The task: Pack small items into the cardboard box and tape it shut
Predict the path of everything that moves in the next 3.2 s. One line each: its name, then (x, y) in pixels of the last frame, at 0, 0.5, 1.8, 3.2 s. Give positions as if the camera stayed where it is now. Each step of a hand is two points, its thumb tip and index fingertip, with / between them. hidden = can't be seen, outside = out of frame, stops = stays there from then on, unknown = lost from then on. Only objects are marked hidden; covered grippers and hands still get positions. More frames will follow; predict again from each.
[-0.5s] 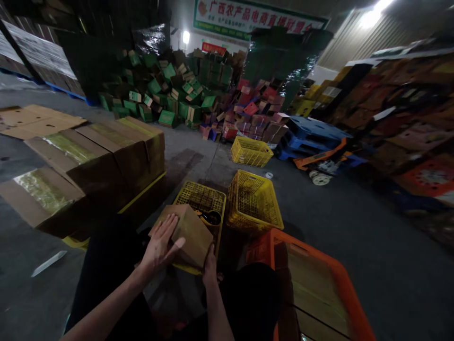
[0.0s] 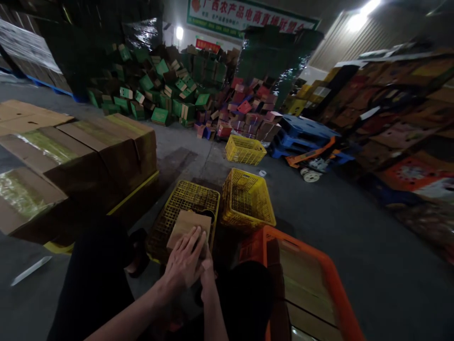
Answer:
small brown cardboard box: (189, 237) (197, 241) (196, 239) (198, 242)
left hand: (206, 259)/(206, 232) (219, 273)/(215, 239) (186, 254)/(192, 236) (189, 254)/(191, 231)

